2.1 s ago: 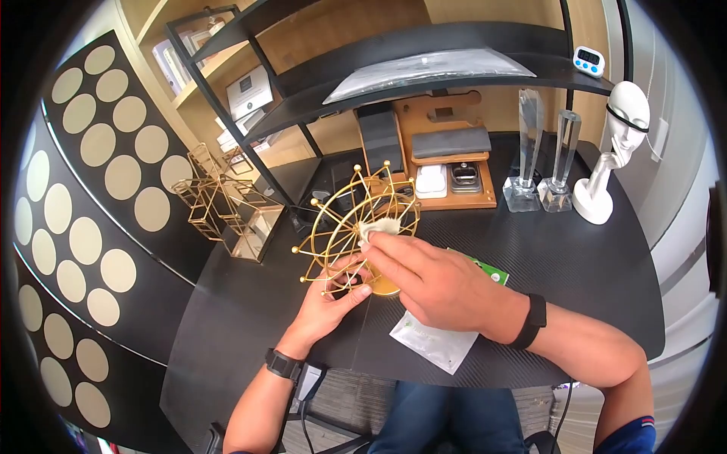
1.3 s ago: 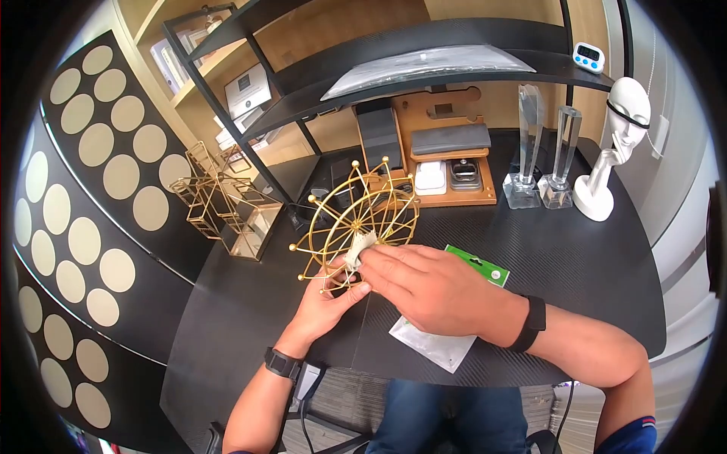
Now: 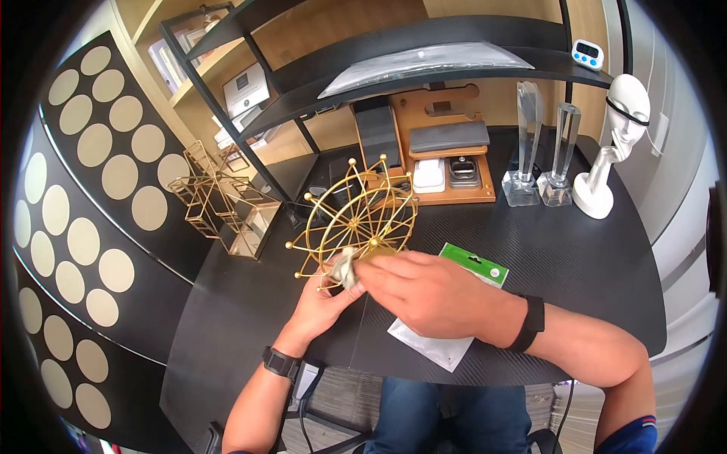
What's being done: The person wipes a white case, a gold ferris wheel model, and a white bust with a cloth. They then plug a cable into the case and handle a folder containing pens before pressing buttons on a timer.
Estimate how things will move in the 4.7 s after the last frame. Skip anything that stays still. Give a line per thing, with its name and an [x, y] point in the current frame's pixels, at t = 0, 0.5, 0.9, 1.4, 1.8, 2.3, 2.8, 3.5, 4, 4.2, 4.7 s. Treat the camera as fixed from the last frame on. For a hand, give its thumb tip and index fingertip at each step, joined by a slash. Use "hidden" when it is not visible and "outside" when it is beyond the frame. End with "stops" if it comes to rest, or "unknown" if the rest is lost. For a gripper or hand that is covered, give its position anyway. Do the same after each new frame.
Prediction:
small whitish cloth: [345, 267] [361, 264] [384, 240] [361, 253] [363, 258] [367, 275] [359, 274] [367, 264] [385, 248] stops
right hand: [393, 302]/[371, 279] [401, 289]/[385, 262] [405, 261]/[402, 230] [399, 281]/[378, 252] [402, 285]/[381, 256] [403, 295]/[391, 277] [403, 301]/[375, 273] [406, 293]/[383, 265] [417, 270]/[395, 241] stops

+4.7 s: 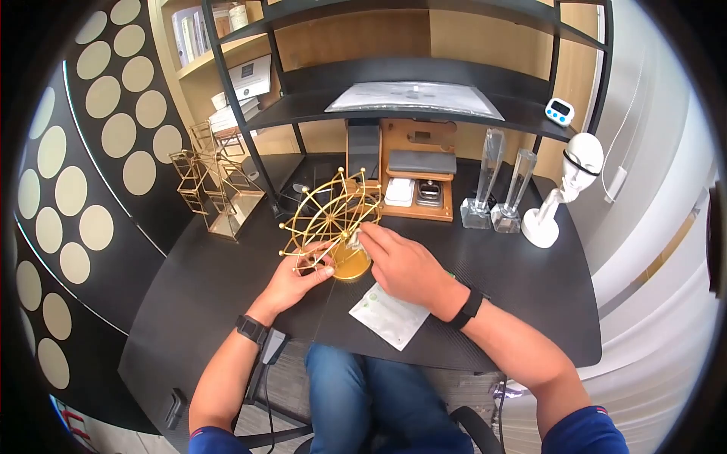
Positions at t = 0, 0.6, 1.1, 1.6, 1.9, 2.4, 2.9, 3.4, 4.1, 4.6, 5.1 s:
small whitish cloth: [356, 238] [353, 240] [361, 233] [359, 235] [368, 234] [375, 220] [380, 206] [376, 191] [380, 209] [382, 209] [388, 199]
gold ferris wheel model: [334, 224] [336, 224] [340, 225] [342, 223] [346, 223] [355, 213] stops
left hand: [332, 272]/[332, 244] [331, 269]/[332, 244] [334, 270]/[334, 245] [334, 271]/[333, 244] [337, 271]/[336, 246] [352, 259]/[353, 233] stops
right hand: [377, 261]/[366, 235] [376, 261]/[360, 236] [382, 254]/[369, 226] [384, 260]/[368, 227] [390, 257]/[375, 223] [393, 254]/[381, 220] [400, 242]/[390, 201] [398, 228]/[384, 185] [397, 245]/[376, 213] [400, 244]/[381, 211] [411, 233]/[401, 197]

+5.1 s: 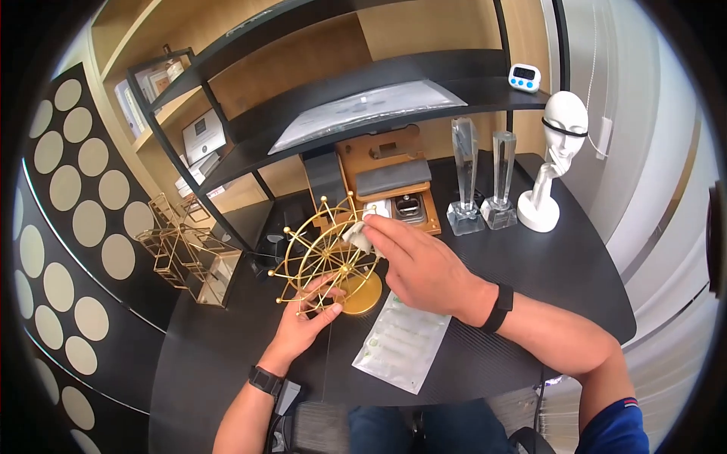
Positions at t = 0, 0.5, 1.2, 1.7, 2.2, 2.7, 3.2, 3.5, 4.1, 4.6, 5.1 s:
small whitish cloth: [358, 236] [364, 237] [354, 256] [355, 251] [375, 240] [376, 244] [377, 301] [380, 301] [389, 247] [374, 224] [373, 223]
right hand: [395, 266]/[371, 230] [397, 267]/[375, 231] [391, 281]/[365, 249] [393, 279]/[365, 250] [399, 266]/[384, 235] [400, 267]/[388, 239] [393, 289]/[385, 275] [396, 297]/[395, 290] [399, 243]/[396, 234] [401, 250]/[381, 222] [404, 258]/[380, 234]

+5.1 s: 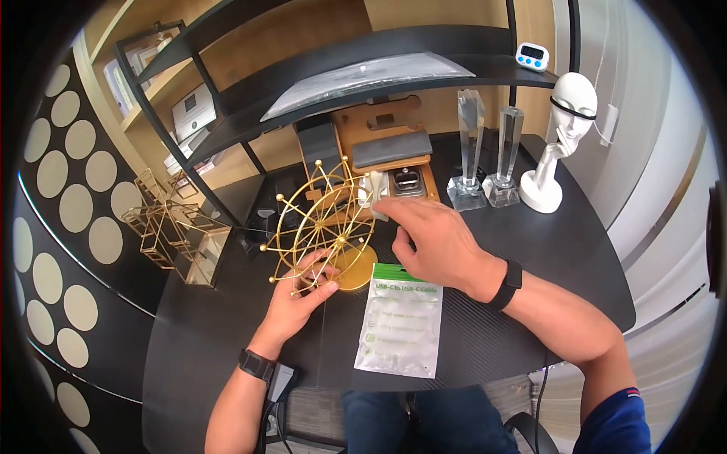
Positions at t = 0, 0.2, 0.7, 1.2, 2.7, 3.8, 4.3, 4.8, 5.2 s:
small whitish cloth: [374, 194] [373, 194] [371, 193] [374, 193] [380, 219] [366, 240] stops
right hand: [406, 233]/[381, 205] [404, 233]/[379, 207] [405, 239]/[376, 209] [403, 238]/[374, 211] [402, 248]/[380, 220] [396, 277]/[365, 260] [397, 276]/[371, 261] [395, 269]/[366, 252] [398, 272]/[367, 254]

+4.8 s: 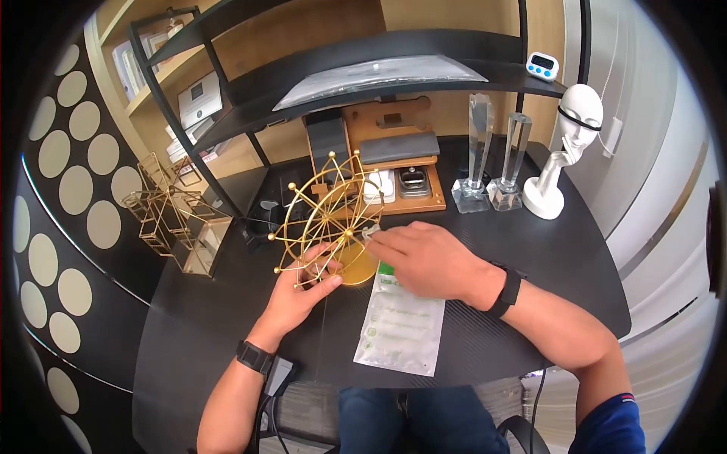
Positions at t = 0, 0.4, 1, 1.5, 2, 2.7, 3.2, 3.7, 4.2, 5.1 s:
small whitish cloth: [370, 234] [369, 236] [371, 238] [361, 249] [368, 251] [356, 242] [355, 241] [359, 230] [354, 226] [339, 263]
right hand: [400, 266]/[372, 247] [402, 269]/[373, 249] [401, 268]/[382, 248] [394, 279]/[375, 265] [402, 273]/[380, 259] [397, 267]/[366, 246] [401, 264]/[366, 241] [401, 261]/[367, 232] [402, 259]/[369, 226] [391, 276]/[359, 255]

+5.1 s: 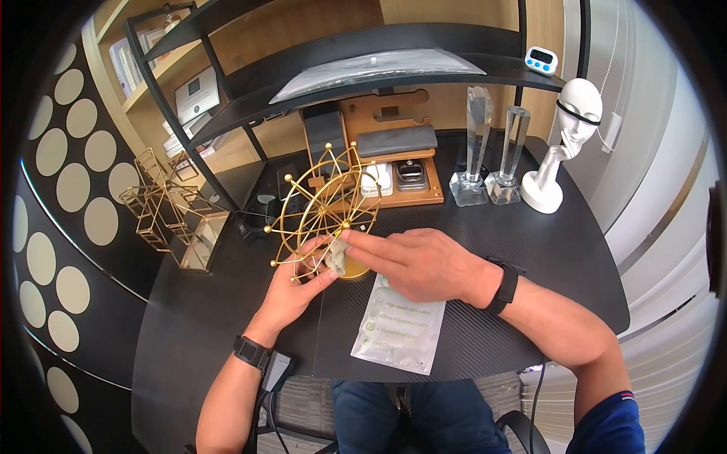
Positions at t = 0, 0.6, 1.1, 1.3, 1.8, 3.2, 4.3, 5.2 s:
small whitish cloth: [336, 255] [342, 262] [350, 233] [341, 246] [348, 234] [344, 240] [351, 229] [358, 214]
right hand: [389, 269]/[356, 248] [394, 276]/[351, 257] [397, 260]/[360, 233] [399, 262]/[360, 237] [399, 260]/[360, 233] [398, 263]/[359, 236] [397, 256]/[364, 225] [402, 249]/[366, 215]

